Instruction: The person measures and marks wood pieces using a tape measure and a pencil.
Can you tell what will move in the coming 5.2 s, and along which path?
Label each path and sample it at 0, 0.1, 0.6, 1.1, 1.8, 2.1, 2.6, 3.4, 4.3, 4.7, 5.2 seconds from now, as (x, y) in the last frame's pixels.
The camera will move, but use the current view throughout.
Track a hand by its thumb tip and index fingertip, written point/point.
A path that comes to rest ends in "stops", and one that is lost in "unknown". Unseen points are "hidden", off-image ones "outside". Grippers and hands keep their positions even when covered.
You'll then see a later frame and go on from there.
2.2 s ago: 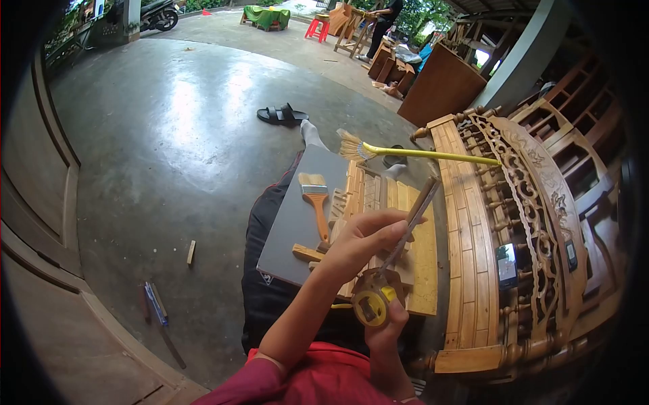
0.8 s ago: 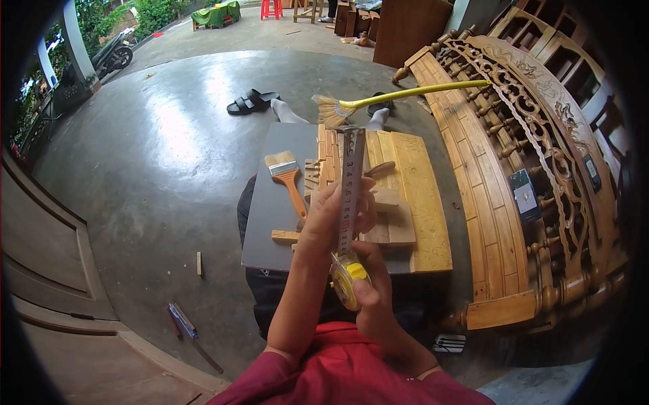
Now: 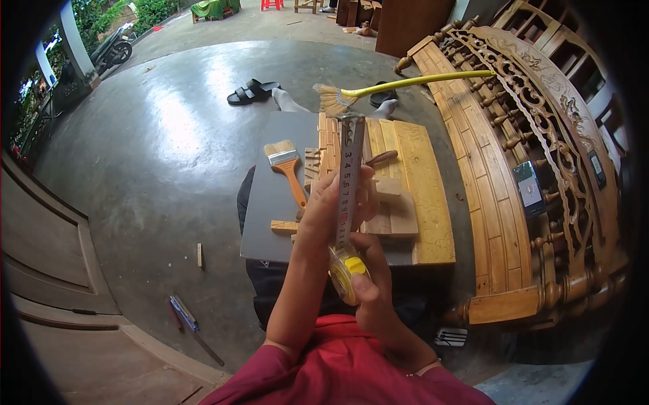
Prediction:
small flat wood strip: (341, 155) (341, 156) (343, 154) (350, 157) (356, 159) (356, 158) (354, 158) (358, 158) (375, 164) (384, 164) (383, 165)
left hand: (326, 177)/(368, 164) (327, 178)/(367, 164) (332, 176)/(369, 167) (334, 179)/(370, 168) (342, 181)/(372, 173) (342, 178)/(375, 170) (339, 176)/(372, 167) (342, 173)/(374, 168) (359, 190)/(382, 183) (364, 194)/(387, 186) (365, 196)/(388, 188)
right hand: (352, 272)/(346, 238) (353, 273)/(347, 238) (355, 274)/(348, 239) (353, 275)/(339, 247) (359, 274)/(340, 252) (358, 273)/(340, 251) (356, 272)/(338, 250) (357, 267)/(337, 251) (370, 253)/(340, 252) stops

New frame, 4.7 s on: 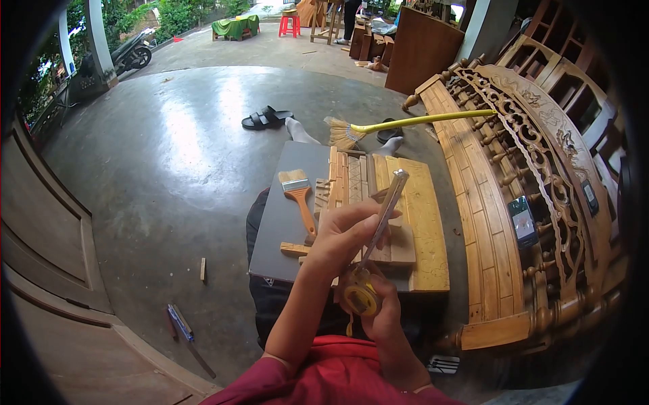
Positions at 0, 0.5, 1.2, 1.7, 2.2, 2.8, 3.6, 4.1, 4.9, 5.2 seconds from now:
yellow tape measure: (360, 292) (359, 292) (354, 294) (349, 298) stops
small flat wood strip: (390, 196) (390, 197) (376, 187) (364, 185) stops
left hand: (373, 220)/(392, 215) (374, 222)/(392, 217) (362, 207)/(383, 202) (349, 204)/(376, 196) (349, 202)/(372, 194) (349, 202)/(369, 193) (350, 202)/(370, 194) stops
right hand: (377, 273)/(351, 272) (375, 275)/(348, 272) (370, 279)/(341, 270) (367, 282)/(340, 276) (360, 284)/(337, 281) (365, 289)/(336, 275) (361, 296)/(332, 278) stops

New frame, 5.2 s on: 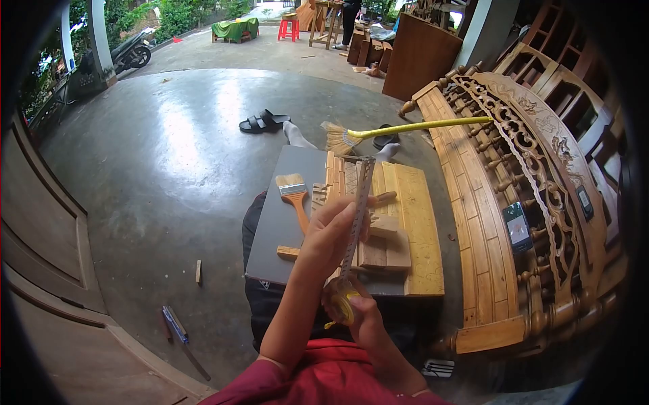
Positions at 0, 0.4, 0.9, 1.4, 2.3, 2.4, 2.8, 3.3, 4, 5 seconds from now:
yellow tape measure: (342, 299) (344, 299) (345, 302) (352, 296) (409, 287) (405, 289) (404, 292) (405, 295) (397, 297) (400, 294)
small flat wood strip: (362, 186) (363, 187) (369, 187) (364, 182) (388, 201) (386, 205) (387, 206) (382, 203) (388, 210) (394, 213)
left hand: (348, 205)/(372, 199) (350, 204)/(369, 198) (355, 206)/(373, 199) (357, 204)/(363, 192) (380, 219)/(374, 202) (381, 220)/(375, 202) (372, 216)/(370, 205) (371, 216)/(367, 206) (371, 219)/(372, 208) (381, 221)/(381, 211)
right hand: (353, 297)/(331, 284) (357, 288)/(334, 280) (362, 291)/(335, 282) (366, 292)/(345, 275) (416, 278)/(405, 273) (414, 279)/(403, 275) (411, 286)/(401, 282) (412, 288)/(400, 283) (405, 288)/(393, 284) (409, 286)/(395, 282)

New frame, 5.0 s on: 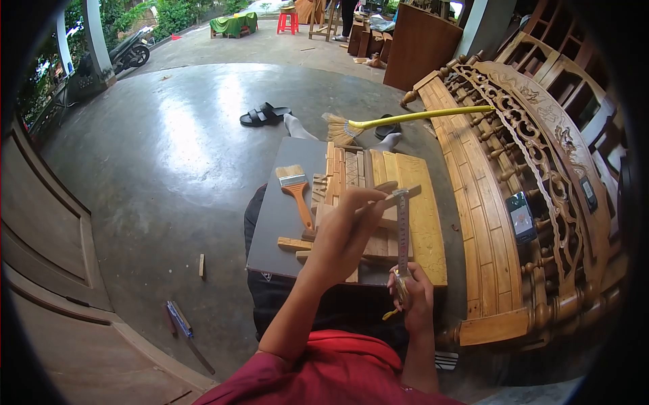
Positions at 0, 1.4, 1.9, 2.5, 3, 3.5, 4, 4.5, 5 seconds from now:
yellow tape measure: (402, 285) (412, 208) (416, 214) stops
small flat wood strip: (391, 201) (276, 200) (309, 216) (380, 228) (362, 182) (398, 177) (390, 170) (382, 175) (384, 180)
slim dark-tipped marking tool: (375, 263) (375, 263) (359, 262) (387, 227) (372, 177) (371, 205) stops
left hand: (379, 210)/(379, 200) (268, 209)/(271, 204) (299, 223)/(303, 221) (369, 232)/(368, 231) (361, 199)/(362, 191) (397, 191)/(399, 192) (390, 192)/(388, 189) (398, 198)/(381, 192) (398, 201)/(381, 200)
right hand: (409, 276)/(396, 272) (405, 208)/(414, 195) (368, 266)/(366, 252) (395, 244)/(403, 231) (404, 189)/(394, 178) (414, 229)/(404, 215) (410, 232)/(391, 229) (399, 232)/(386, 226) (395, 237)/(391, 224)

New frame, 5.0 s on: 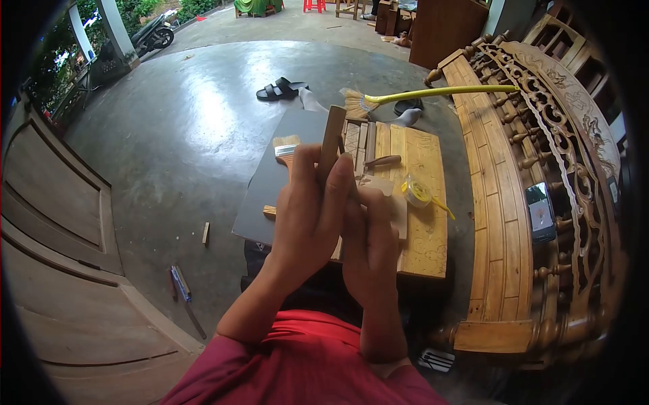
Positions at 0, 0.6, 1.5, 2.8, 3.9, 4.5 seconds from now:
small flat wood strip: (332, 140) (335, 149) (318, 140) (331, 138) (334, 137) (308, 122)
slim dark-tipped marking tool: (348, 170) (353, 182) (348, 172) (346, 176) (346, 175) (330, 182)
left hand: (344, 163)/(333, 163) (341, 173)/(328, 177) (313, 158)/(331, 165) (326, 173)/(335, 148) (323, 168)/(340, 147) (302, 152)/(324, 134)
right hand: (348, 208)/(346, 192) (348, 209)/(347, 198) (358, 209)/(356, 182) (359, 213)/(362, 168) (368, 213)/(361, 169) (347, 215)/(346, 171)

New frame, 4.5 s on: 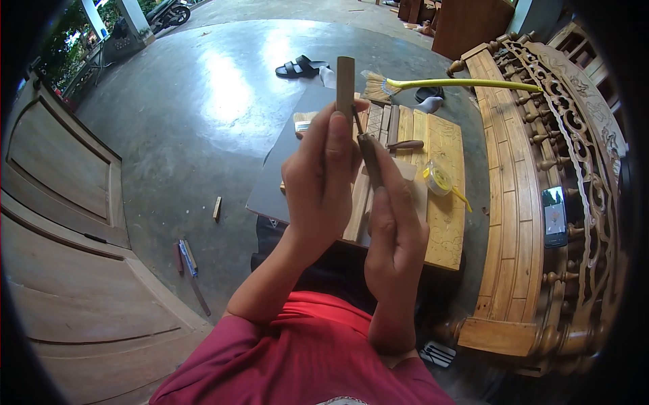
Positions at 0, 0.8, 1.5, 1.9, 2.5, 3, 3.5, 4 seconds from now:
small flat wood strip: (345, 91) (340, 92) (354, 107) (367, 111) (369, 117) (334, 94) (344, 103) (326, 94)
slim dark-tipped marking tool: (369, 155) (367, 155) (375, 151) (387, 155) (394, 148) (356, 160) (361, 165) (345, 166)
left hand: (338, 121)/(360, 106) (334, 118)/(354, 101) (345, 134)/(361, 117) (353, 143)/(369, 121) (357, 148)/(377, 125) (313, 116)/(352, 96) (324, 132)/(364, 107) (309, 120)/(348, 103)
right hand: (379, 194)/(382, 147) (386, 194)/(377, 150) (389, 191)/(385, 150) (401, 198)/(398, 149) (401, 192)/(400, 146) (375, 204)/(367, 154) (374, 207)/(369, 157) (363, 210)/(357, 164)

